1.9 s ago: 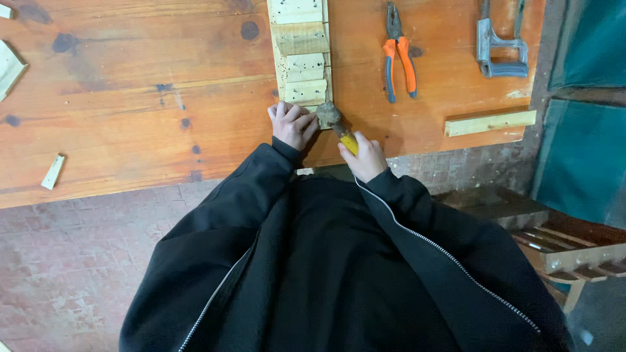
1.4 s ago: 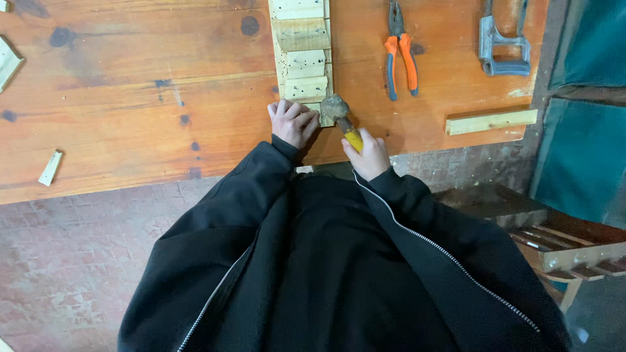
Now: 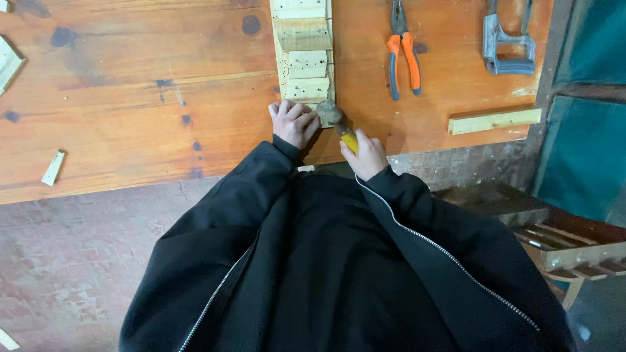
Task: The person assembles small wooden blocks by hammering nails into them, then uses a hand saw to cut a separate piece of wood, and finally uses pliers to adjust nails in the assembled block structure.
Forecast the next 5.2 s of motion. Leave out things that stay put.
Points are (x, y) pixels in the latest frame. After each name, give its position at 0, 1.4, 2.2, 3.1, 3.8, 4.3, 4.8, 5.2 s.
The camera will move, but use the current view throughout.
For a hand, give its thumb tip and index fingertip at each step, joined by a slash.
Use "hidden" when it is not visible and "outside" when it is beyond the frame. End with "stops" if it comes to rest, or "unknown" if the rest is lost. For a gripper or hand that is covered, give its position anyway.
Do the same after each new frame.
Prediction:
yellow-handled hammer: (341, 128) (357, 121) (430, 62) (437, 58) stops
left hand: (319, 113)/(316, 115) (333, 133)/(329, 134) (408, 121)/(420, 86) (378, 87)/(377, 62) outside outside outside outside
right hand: (342, 142)/(353, 134) (349, 138)/(363, 132) (424, 75)/(447, 65) (394, 51)/(397, 43) outside outside outside outside

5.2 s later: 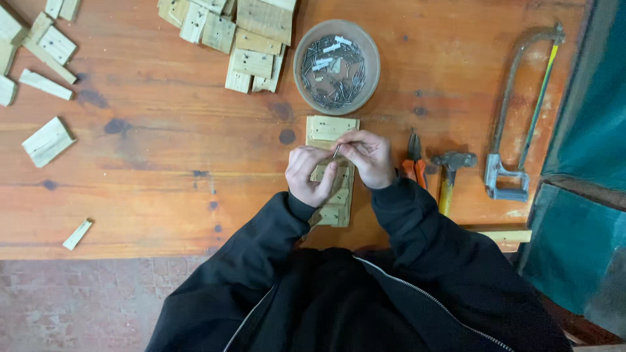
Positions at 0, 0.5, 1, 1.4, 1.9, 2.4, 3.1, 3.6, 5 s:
yellow-handled hammer: (449, 179) (449, 179) (449, 179) (449, 179) (449, 179) (449, 179) (449, 179) (449, 179) (411, 213)
small metal nail: (336, 151) (341, 210) (329, 245) (330, 238) (320, 229) (318, 229) (321, 224) hidden hidden
left hand: (335, 162)/(336, 151) (338, 214)/(340, 215) (316, 242)/(314, 242) (315, 245)/(314, 238) (313, 238)/(314, 233) (313, 237)/(315, 233) (320, 227)/(320, 225) (324, 227)/(325, 228) (320, 226)/(318, 225)
right hand: (338, 145)/(337, 139) (341, 208)/(341, 204) (331, 242)/(331, 236) (331, 236)/(331, 236) (321, 227)/(321, 230) (320, 225)/(318, 229) (326, 228)/(322, 231) (411, 224)/(423, 218) (398, 229)/(393, 221)

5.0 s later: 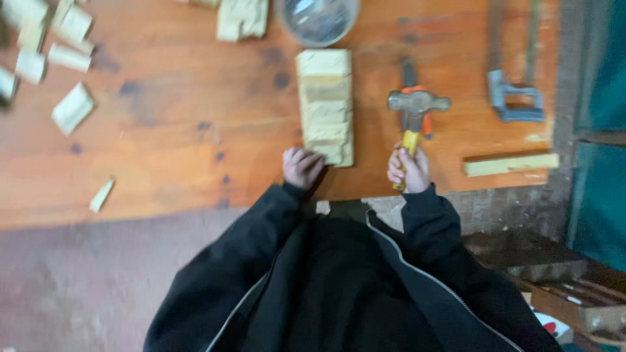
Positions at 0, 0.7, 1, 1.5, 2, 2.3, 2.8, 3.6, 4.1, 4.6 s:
yellow-handled hammer: (412, 132) (368, 156) (366, 158) (363, 161) (362, 163) (362, 164) (348, 171) (347, 171) (346, 168) (350, 166)
right hand: (400, 148)/(394, 144) (359, 176)/(360, 163) (358, 178)/(358, 165) (357, 181)/(356, 168) (358, 183)/(356, 169) (360, 184)/(360, 170) (352, 189)/(355, 172) (351, 186)/(352, 172) (351, 185)/(351, 170) (354, 186)/(357, 167)

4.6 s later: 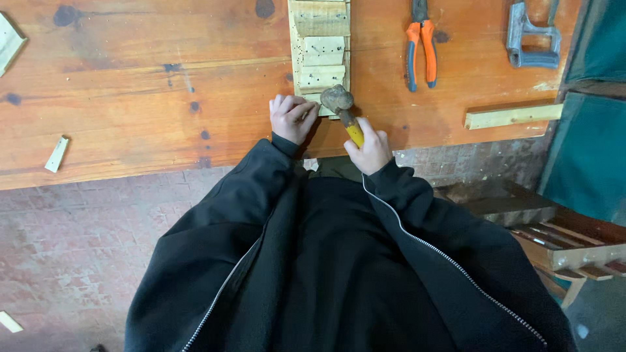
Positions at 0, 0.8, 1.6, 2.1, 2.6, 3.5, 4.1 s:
yellow-handled hammer: (347, 118) (346, 119) (380, 98) (413, 70) (474, 34) (462, 29) (462, 29)
nailed wooden block assembly: (322, 49) (322, 49) (322, 49) (322, 49) (322, 49) (322, 49) (305, 53)
left hand: (317, 105)/(315, 105) (317, 105)/(315, 106) (305, 86)/(304, 84) (381, 77)/(376, 73) (450, 96)/(464, 57) (284, 50)/(274, 40) (280, 62)/(269, 47)
right hand: (350, 140)/(355, 120) (349, 140)/(355, 120) (366, 118)/(382, 104) (408, 93)/(425, 75) (464, 50)/(491, 35) (356, 60)/(364, 35) (333, 65)/(335, 41)

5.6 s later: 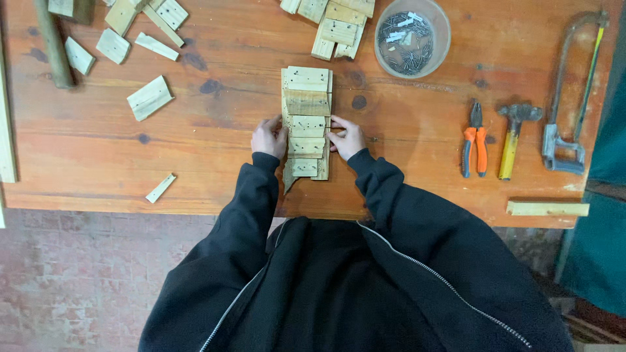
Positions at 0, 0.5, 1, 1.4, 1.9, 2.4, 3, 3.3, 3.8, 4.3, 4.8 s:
left hand: (288, 129)/(282, 116) (318, 141)/(313, 137) (416, 179)/(403, 161) (436, 201)/(421, 184) (490, 228)/(477, 221) (572, 249)/(573, 238) (585, 227)/(588, 208) (571, 220)/(585, 203) (604, 212)/(598, 204) (596, 192)/(590, 184) (604, 209)/(593, 208)
right hand: (329, 134)/(332, 115) (363, 144)/(370, 132) (452, 172)/(461, 164) (490, 204)/(498, 196) (524, 233)/(525, 237) (576, 262)/(578, 260) (596, 230)/(611, 220) (589, 220)/(602, 202) (594, 222)/(600, 208) stops

